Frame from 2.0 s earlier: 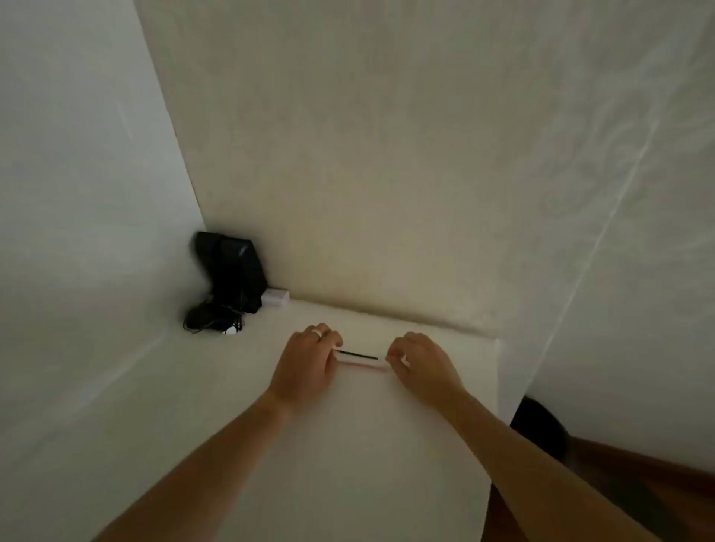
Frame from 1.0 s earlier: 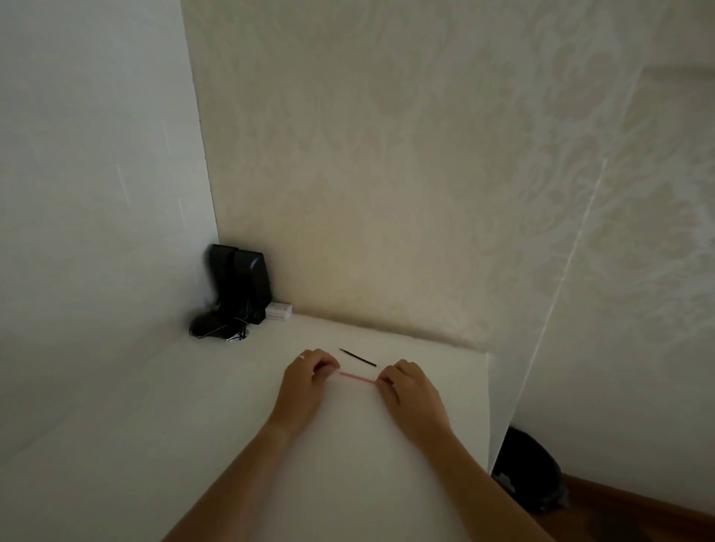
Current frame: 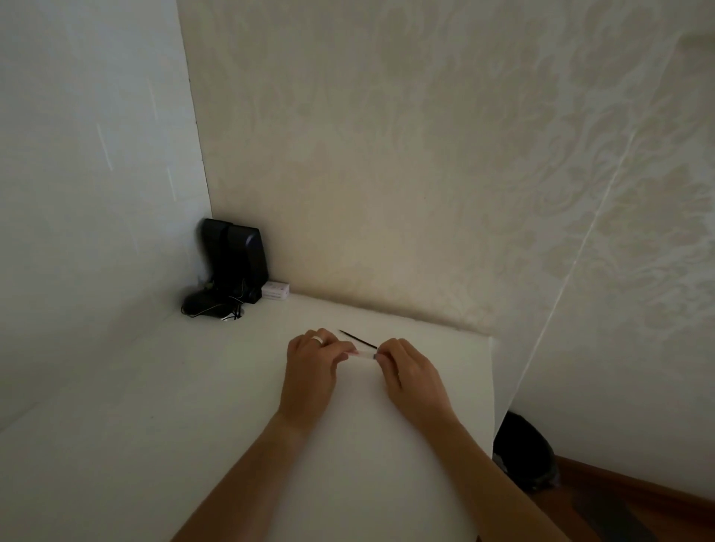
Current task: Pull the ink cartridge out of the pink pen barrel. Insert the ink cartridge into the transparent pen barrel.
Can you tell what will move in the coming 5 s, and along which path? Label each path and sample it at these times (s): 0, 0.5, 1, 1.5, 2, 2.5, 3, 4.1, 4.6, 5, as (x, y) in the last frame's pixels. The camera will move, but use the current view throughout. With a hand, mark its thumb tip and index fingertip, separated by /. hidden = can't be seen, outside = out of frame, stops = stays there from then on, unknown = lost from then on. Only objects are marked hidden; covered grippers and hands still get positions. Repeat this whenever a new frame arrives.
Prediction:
transparent pen barrel: (349, 353) (355, 357) (357, 356) (341, 339) (338, 345) (319, 335) (356, 346) (356, 357) stops
red ink cartridge: (349, 353) (358, 356) (359, 356) (346, 343) (349, 352) (334, 350) hidden hidden hidden (361, 358)
small black pen end plug: (375, 355) (382, 357) (383, 357) (314, 315) (312, 327) (293, 312) (381, 345) (375, 359) (378, 358) (381, 357)
left hand: (339, 354)/(351, 346) (348, 352)/(357, 354) (353, 349)/(352, 356) (348, 338)/(346, 335) (348, 343)/(347, 342) (323, 334)/(322, 336) (351, 348)/(359, 333) (336, 361)/(354, 349) (339, 360)/(357, 359) (338, 360)/(354, 367)
right hand: (383, 354)/(383, 359) (391, 352)/(390, 366) (392, 350)/(390, 367) (365, 366)/(371, 356) (363, 364)/(367, 363) (401, 347)/(400, 348) (408, 339)/(404, 335) (384, 355)/(380, 366) (385, 351)/(384, 366) (386, 350)/(387, 366)

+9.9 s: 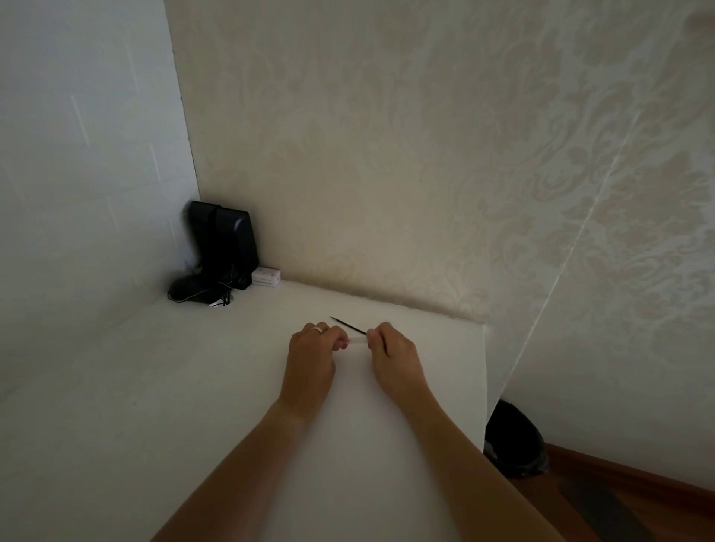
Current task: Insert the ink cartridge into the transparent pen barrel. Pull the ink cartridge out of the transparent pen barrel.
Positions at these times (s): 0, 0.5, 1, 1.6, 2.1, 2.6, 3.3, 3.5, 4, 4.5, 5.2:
transparent pen barrel: (350, 341) (349, 343) (347, 341) (347, 341) (349, 341) (323, 334) (334, 337) (332, 338) (326, 337) (319, 334) (331, 336)
red ink cartridge: (349, 341) (349, 343) (346, 340) (346, 341) (351, 341) (353, 335) (348, 313) stops
black ink cartridge: (351, 326) (351, 326) (351, 326) (351, 326) (351, 326) (351, 326) (351, 326) (351, 326) (358, 329) (361, 337) (351, 337)
left hand: (321, 353)/(343, 345) (326, 349)/(341, 348) (327, 346)/(341, 347) (326, 345)/(342, 346) (329, 347)/(343, 344) (298, 348)/(315, 338) (310, 344)/(323, 342) (307, 346)/(320, 342) (301, 350)/(313, 345) (296, 351)/(308, 343) (312, 341)/(325, 334)
right hand: (373, 331)/(376, 350) (408, 330)/(403, 331) (409, 334)/(401, 332) (404, 335)/(403, 324) (379, 339)/(373, 349) (400, 341)/(393, 343) (392, 323)/(386, 326) (380, 333)/(376, 329) (394, 350)/(381, 338) (399, 355)/(384, 340) (378, 346)/(374, 326)

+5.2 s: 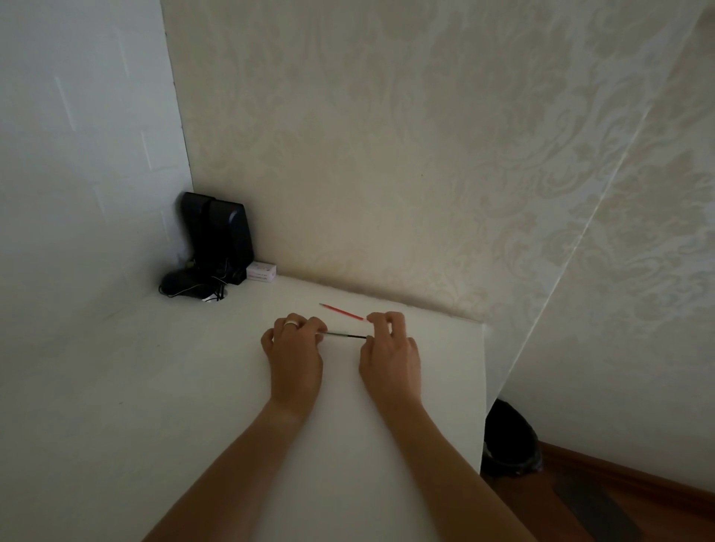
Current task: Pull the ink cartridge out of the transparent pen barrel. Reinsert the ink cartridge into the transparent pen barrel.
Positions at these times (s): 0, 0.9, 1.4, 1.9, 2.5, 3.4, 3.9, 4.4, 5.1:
transparent pen barrel: (327, 333) (342, 329) (345, 331) (333, 331) stops
black ink cartridge: (347, 335) (341, 329) (339, 330) (329, 331) (331, 335) (329, 331) (332, 331) hidden hidden
small black pen end plug: hidden hidden hidden (396, 331) (371, 330) (368, 331) (367, 331) stops
left hand: (307, 338)/(321, 332) (333, 330)/(339, 323) (337, 332)/(343, 325) (322, 333)/(332, 328) (313, 339)/(330, 329) (329, 332)/(337, 325) stops
right hand: (375, 344)/(372, 324) (379, 327)/(374, 328) (379, 326)/(377, 330) (404, 337)/(398, 314) (379, 332)/(371, 328) (373, 335)/(366, 330) (370, 336)/(365, 331) (368, 335)/(367, 329) (370, 333)/(368, 338)

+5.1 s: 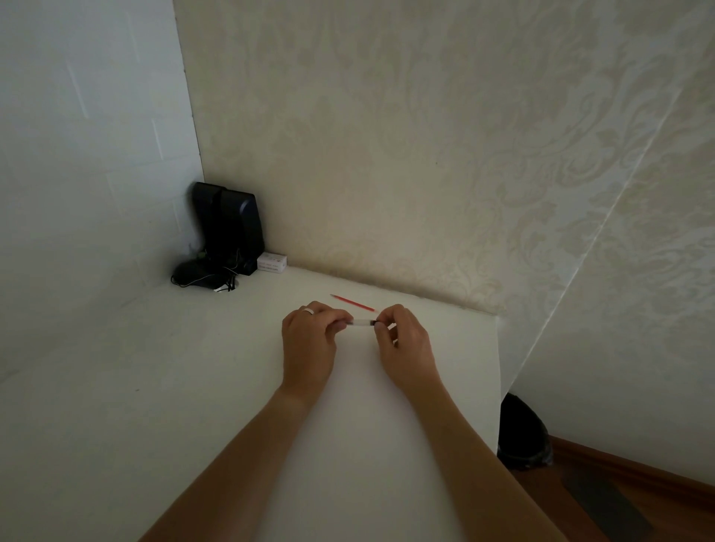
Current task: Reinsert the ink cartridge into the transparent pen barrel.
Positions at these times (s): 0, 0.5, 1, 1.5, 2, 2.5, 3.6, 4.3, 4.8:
right hand: (382, 324)/(380, 328) (382, 322)/(382, 327) (383, 321)/(380, 330) (382, 320)/(379, 335) (377, 324)/(379, 330) (380, 321)/(379, 331) (381, 321)/(379, 335) (387, 321)/(380, 335) (406, 311)/(402, 319)

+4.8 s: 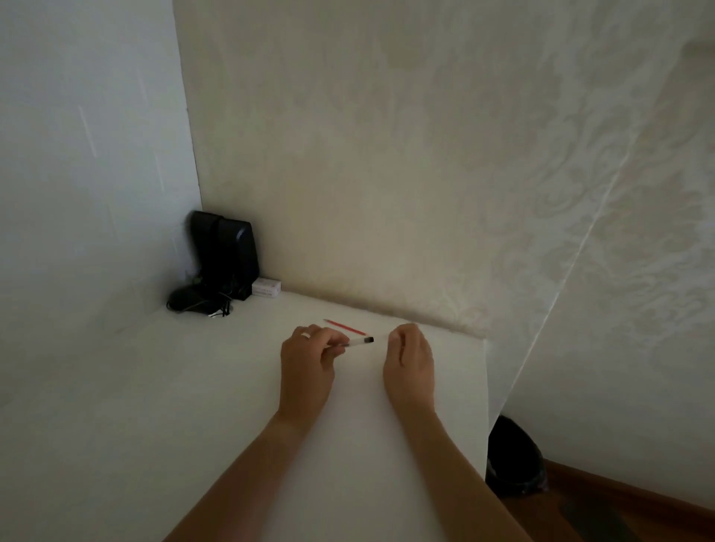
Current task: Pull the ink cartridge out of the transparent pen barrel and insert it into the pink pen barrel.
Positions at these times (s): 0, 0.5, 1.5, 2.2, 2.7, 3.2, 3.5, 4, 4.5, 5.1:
transparent pen barrel: (345, 343) (324, 328) (322, 337) (322, 338) (324, 338) (324, 340) (322, 340) (329, 342) (329, 344) (344, 331)
small black pen end plug: (369, 340) (314, 305) (287, 328) (287, 328) (291, 329) (290, 333) (289, 333) (296, 332) (297, 332) (346, 308)
clear pen cap: hidden hidden (367, 345) (378, 338) (369, 349) (372, 346) (372, 347) (364, 350) (361, 353) (343, 351)
left hand: (340, 345)/(345, 339) (325, 327)/(326, 326) (310, 334)/(299, 321) (309, 333)/(299, 319) (314, 333)/(302, 322) (314, 336)/(302, 327) (311, 336)/(300, 327) (322, 336)/(310, 327) (321, 338)/(311, 326) (340, 336)/(348, 328)
right hand: (396, 335)/(392, 343) (385, 344)/(387, 335) (378, 342)/(371, 337) (378, 343)/(379, 327) (367, 352)/(366, 347) (373, 346)/(369, 341) (376, 349)/(371, 342) (366, 351)/(363, 348) (365, 355)/(363, 354) (348, 353)/(353, 343)

